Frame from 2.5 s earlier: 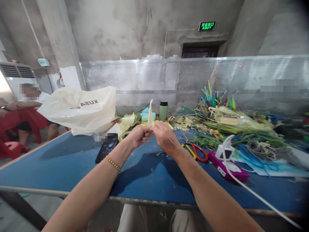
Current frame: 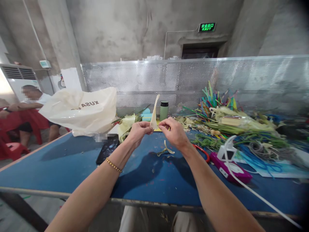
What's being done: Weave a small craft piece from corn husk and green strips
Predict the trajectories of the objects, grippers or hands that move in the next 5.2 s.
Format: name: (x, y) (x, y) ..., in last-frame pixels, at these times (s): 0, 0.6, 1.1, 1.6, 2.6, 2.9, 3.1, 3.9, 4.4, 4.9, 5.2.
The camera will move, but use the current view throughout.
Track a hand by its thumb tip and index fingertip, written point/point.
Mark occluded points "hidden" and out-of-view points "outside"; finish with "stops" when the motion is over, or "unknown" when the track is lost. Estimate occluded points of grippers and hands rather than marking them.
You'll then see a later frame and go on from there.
pale corn husk piece: (154, 117) (153, 119) (154, 114) (165, 119) (152, 117) (153, 116) (153, 116) (153, 115) (154, 114) (155, 115) (149, 117)
left hand: (155, 129)/(155, 126) (154, 133)/(154, 132) (155, 130)/(157, 128) (156, 132)/(159, 128) (154, 129)/(153, 131) (155, 129)/(153, 132) (155, 128)/(153, 133) (155, 129)/(155, 131) (156, 128)/(156, 131) (157, 129)/(155, 131) (155, 132)/(152, 133)

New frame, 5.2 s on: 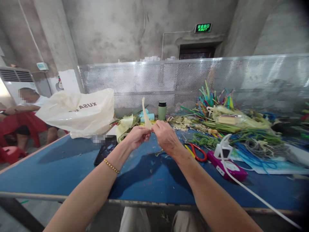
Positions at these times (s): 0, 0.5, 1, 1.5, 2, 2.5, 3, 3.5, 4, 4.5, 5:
pale corn husk piece: (146, 118) (150, 118) (153, 119) (156, 117) (154, 115) (155, 117) (152, 119) (146, 117) (147, 117) (150, 120) (151, 117)
right hand: (155, 129)/(154, 132) (154, 131)/(153, 135) (155, 132)/(155, 134) (156, 130)/(156, 133) (154, 128)/(157, 132) (155, 130)/(157, 134) (155, 131)/(157, 134) (169, 115)/(168, 115) (152, 128)/(150, 129) (151, 130)/(152, 132) (155, 130)/(154, 133)

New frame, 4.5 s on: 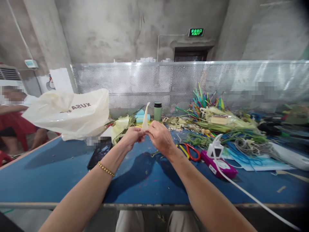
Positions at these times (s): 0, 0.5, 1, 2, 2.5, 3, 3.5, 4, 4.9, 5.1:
pale corn husk piece: (145, 121) (146, 118) (147, 119) (145, 119) (146, 119) (150, 119) (152, 120) (147, 119) stops
left hand: (148, 132)/(146, 136) (147, 131)/(147, 133) (148, 131)/(148, 134) (148, 132)/(148, 131) (148, 132)/(148, 131) (150, 133)/(151, 132) (154, 134)/(154, 131) (149, 130)/(151, 125) (151, 129)/(150, 134) (150, 131)/(149, 135)
right hand: (146, 131)/(147, 132) (150, 131)/(149, 133) (149, 132)/(149, 134) (148, 133)/(148, 133) (151, 131)/(149, 134) (152, 132)/(150, 133) (153, 131)/(153, 127) (150, 126)/(150, 128) (148, 128)/(152, 131) (149, 128)/(152, 131)

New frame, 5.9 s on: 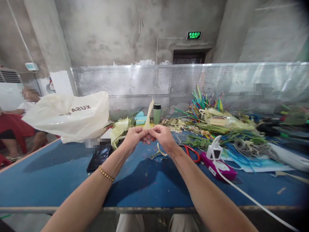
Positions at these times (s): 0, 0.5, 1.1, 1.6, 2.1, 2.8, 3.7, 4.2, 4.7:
pale corn husk piece: (148, 119) (144, 119) (145, 120) (148, 119) (145, 119) (147, 119) (154, 123) (150, 119) (154, 120)
right hand: (146, 130)/(151, 133) (148, 130)/(147, 131) (148, 132)/(148, 135) (149, 131)/(149, 134) (152, 129)/(153, 130) (148, 132)/(148, 133) (151, 134)/(151, 135) (149, 129)/(152, 132) (146, 131)/(151, 137)

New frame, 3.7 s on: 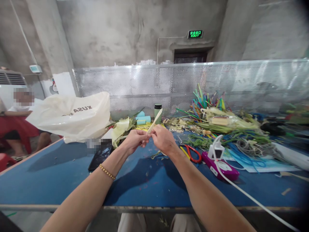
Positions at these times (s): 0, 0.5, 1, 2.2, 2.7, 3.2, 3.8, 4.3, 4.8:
pale corn husk piece: (154, 122) (151, 119) (155, 120) (152, 121) (151, 122) (140, 122) (145, 123) (147, 124) (149, 122)
left hand: (153, 136)/(149, 139) (149, 131)/(147, 136) (149, 131)/(147, 137) (149, 129)/(146, 134) (151, 133)/(148, 139) (146, 130)/(145, 133) (147, 132)/(148, 133) (149, 133)/(149, 135) (150, 133)/(150, 136)
right hand: (152, 134)/(151, 135) (150, 129)/(153, 131) (146, 130)/(151, 137) (149, 133)/(153, 137) (148, 136)/(153, 141) (151, 129)/(151, 132) (148, 132)/(147, 135) (151, 133)/(150, 136) (151, 133)/(151, 134)

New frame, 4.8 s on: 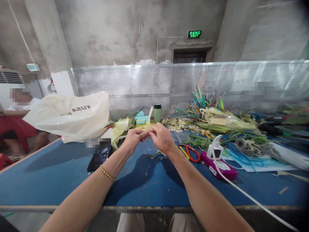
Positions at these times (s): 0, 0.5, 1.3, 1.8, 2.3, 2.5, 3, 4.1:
pale corn husk piece: (149, 122) (151, 121) (152, 120) (158, 127) (149, 124) (146, 123) (143, 121) (142, 119)
scissors with red and yellow handles: (186, 150) (186, 150) (186, 150) (186, 150) (182, 149) (182, 149) hidden (161, 143)
left hand: (150, 133)/(150, 135) (149, 130)/(147, 135) (148, 130)/(147, 132) (151, 135)/(148, 137) (144, 131)/(143, 134) (143, 130)/(141, 133) (140, 128)/(138, 130) (140, 124)/(137, 128)
right hand: (150, 132)/(150, 134) (147, 131)/(150, 136) (148, 129)/(150, 134) (151, 125)/(152, 129) (182, 143)/(180, 143) (182, 148)/(179, 147) unknown

